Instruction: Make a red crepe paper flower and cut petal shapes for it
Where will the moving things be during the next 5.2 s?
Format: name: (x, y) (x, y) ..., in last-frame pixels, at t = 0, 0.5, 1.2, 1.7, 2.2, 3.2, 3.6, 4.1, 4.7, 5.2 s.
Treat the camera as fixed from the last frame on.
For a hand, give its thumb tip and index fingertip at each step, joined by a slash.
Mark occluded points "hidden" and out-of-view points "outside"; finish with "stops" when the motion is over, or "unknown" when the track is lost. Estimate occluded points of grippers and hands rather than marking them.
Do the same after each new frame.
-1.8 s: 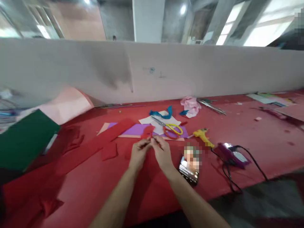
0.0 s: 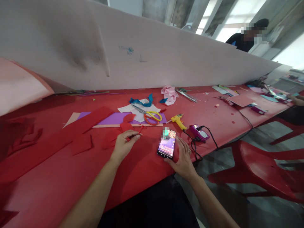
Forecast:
thin stem with red wrapped tip: (141, 131) (140, 132) (112, 119) (117, 122) (115, 123) (116, 124) (116, 122) (121, 122) (119, 125) (119, 124)
left hand: (139, 136)/(141, 136) (140, 136)/(141, 136) (119, 124)/(121, 123) (120, 126)/(120, 124) (117, 126)/(117, 127) (118, 127)/(117, 127) (119, 127)/(117, 126) (122, 128)/(121, 127) (121, 129)/(120, 129) (119, 126)/(120, 129)
right hand: (165, 157)/(177, 138) (173, 153)/(177, 137) (112, 117)/(110, 118) (115, 122)/(114, 124) (113, 121)/(114, 124) (161, 125)/(159, 120) (115, 124)/(114, 124) (120, 121)/(118, 124) stops

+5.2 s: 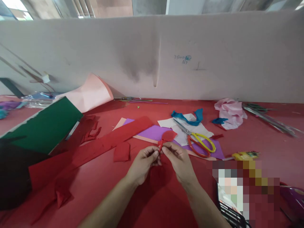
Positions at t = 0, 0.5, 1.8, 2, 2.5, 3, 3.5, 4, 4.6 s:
thin stem with red wrapped tip: (160, 148) (159, 148) (149, 140) (139, 140) (135, 140) (142, 142) (145, 143) hidden hidden
left hand: (161, 152)/(160, 153) (160, 151)/(160, 153) (152, 145)/(150, 145) (143, 141)/(139, 142) (142, 143)/(139, 138) (145, 151)/(144, 149) (157, 154)/(153, 146) (162, 153)/(160, 148) (161, 156)/(157, 153)
right hand: (162, 147)/(160, 149) (162, 148)/(159, 148) (181, 139)/(177, 138) (174, 144)/(173, 142) (170, 147)/(170, 148) (169, 143)/(170, 145) (155, 152)/(156, 148) (164, 147)/(167, 144) (160, 151)/(166, 145)

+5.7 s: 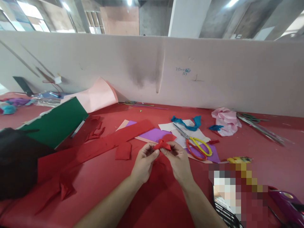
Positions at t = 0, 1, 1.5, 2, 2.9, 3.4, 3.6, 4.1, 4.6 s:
red crepe paper petal: (162, 146) (163, 145) (164, 146) (164, 145) (155, 144) (157, 143) (157, 143) (153, 148) (154, 152)
left hand: (161, 151)/(158, 148) (157, 146)/(156, 146) (161, 151)/(159, 149) (161, 152)/(159, 149) (162, 151)/(161, 147) (156, 147)/(158, 146) (157, 148)/(159, 148) (156, 146)/(156, 145) (159, 151)/(158, 148)
right hand: (161, 149)/(163, 147) (163, 148)/(165, 147) (164, 149)/(165, 146) (163, 148)/(164, 147) (160, 149)/(157, 149) (162, 148)/(159, 148) (164, 147)/(162, 142) (161, 148)/(158, 144) (159, 149)/(158, 145)

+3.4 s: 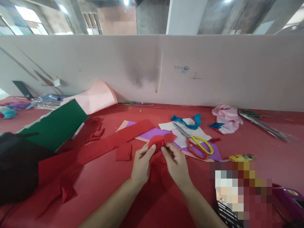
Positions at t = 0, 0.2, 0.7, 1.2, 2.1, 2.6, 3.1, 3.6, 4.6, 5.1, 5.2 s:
red crepe paper petal: (157, 143) (157, 143) (153, 148) (154, 152) (155, 153) (154, 152) (155, 151) (150, 148) (157, 143) (162, 140) (163, 140)
left hand: (156, 147)/(158, 146) (157, 148)/(159, 149) (156, 146)/(156, 145) (160, 151)/(158, 148) (157, 151)/(154, 141) (160, 150)/(158, 147) (160, 154)/(159, 148) (156, 149)/(154, 147) (158, 149)/(154, 146) (164, 146)/(160, 144) (164, 147)/(160, 144)
right hand: (162, 148)/(159, 148) (164, 147)/(162, 142) (161, 148)/(158, 144) (160, 149)/(158, 145) (158, 151)/(159, 149) (159, 151)/(161, 150) (159, 150)/(161, 150) (155, 159)/(154, 148) (161, 149)/(159, 147) (165, 147)/(165, 148) (165, 147)/(165, 147)

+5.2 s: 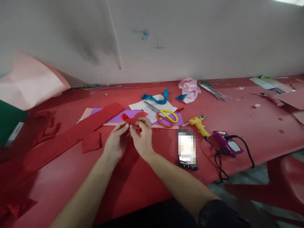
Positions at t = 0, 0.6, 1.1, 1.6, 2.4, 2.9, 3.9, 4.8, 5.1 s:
left hand: (130, 126)/(127, 124) (130, 126)/(126, 126) (132, 129)/(129, 126) (131, 129)/(129, 127) (131, 128)/(130, 130) (129, 128)/(127, 128) (129, 128)/(126, 126) (128, 126)/(130, 127) (128, 124)/(130, 129)
right hand: (132, 125)/(132, 126) (131, 126)/(131, 128) (132, 124)/(131, 122) (130, 124)/(130, 124) (129, 126)/(131, 124) (125, 132)/(129, 122) (128, 126)/(130, 125) stops

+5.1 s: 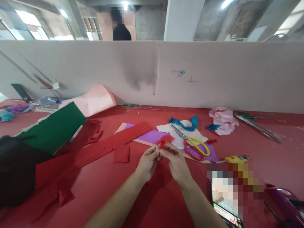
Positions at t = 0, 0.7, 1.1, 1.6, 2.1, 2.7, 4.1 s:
red crepe paper petal: (162, 144) (160, 146) (159, 146) (159, 142) (156, 142) (163, 145) (158, 153)
left hand: (161, 148)/(161, 152) (161, 150)/(162, 145) (159, 149)/(159, 147) (160, 148)/(158, 145) (157, 145)/(157, 144) (160, 151)/(162, 150) (159, 151)/(158, 150)

